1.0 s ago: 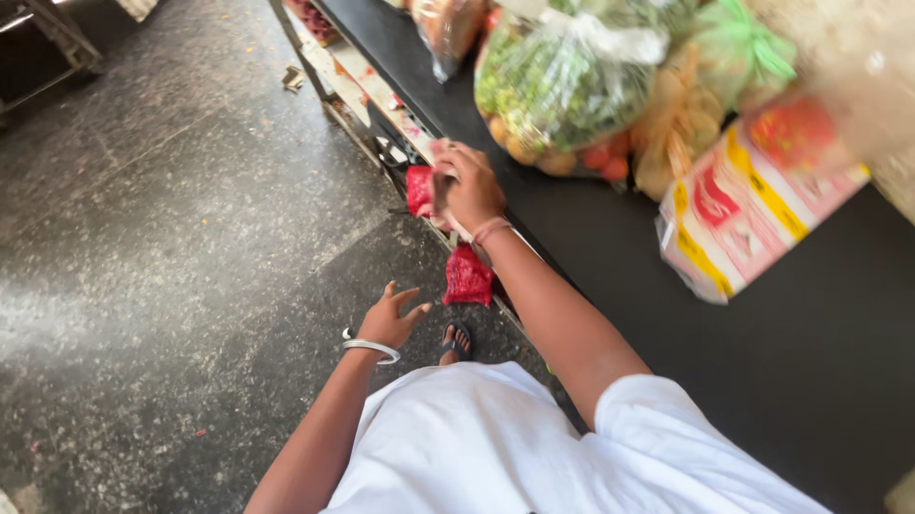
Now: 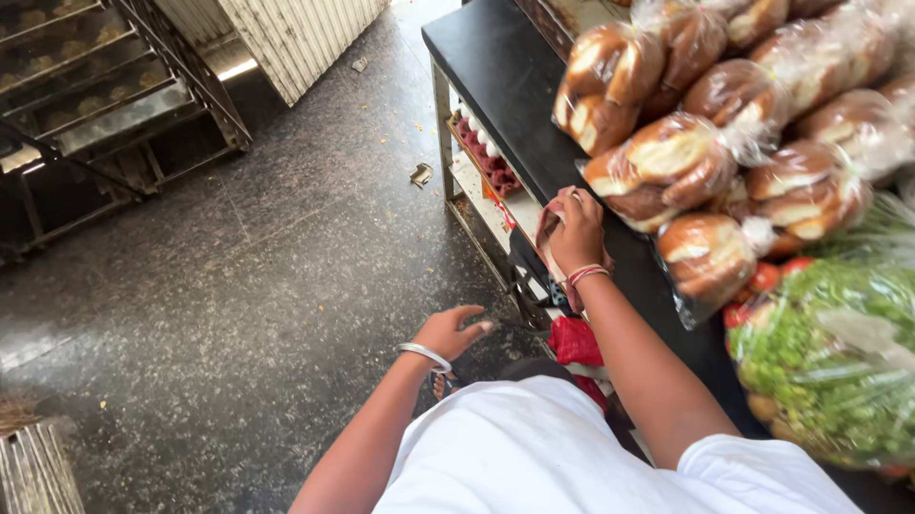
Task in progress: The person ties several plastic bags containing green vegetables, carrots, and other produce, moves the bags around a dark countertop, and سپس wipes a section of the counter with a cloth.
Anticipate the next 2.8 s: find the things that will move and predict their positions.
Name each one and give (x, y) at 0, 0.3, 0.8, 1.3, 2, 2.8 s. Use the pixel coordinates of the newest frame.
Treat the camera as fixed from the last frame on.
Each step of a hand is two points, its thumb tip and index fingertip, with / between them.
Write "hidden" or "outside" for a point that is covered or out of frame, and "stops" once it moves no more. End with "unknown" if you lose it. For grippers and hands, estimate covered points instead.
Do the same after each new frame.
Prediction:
red and pink cloth: (552, 236) (504, 162) (442, 70) (364, 11) (338, 25) (248, 107)
left hand: (488, 328)/(478, 310) (447, 260)/(443, 251) (397, 134)/(395, 135) (335, 52)/(340, 57) (330, 70)/(328, 54) (240, 129)/(236, 97)
right hand: (564, 218)/(557, 205) (517, 142)/(511, 130) (444, 42)/(443, 26) outside outside (256, 90)/(240, 93)

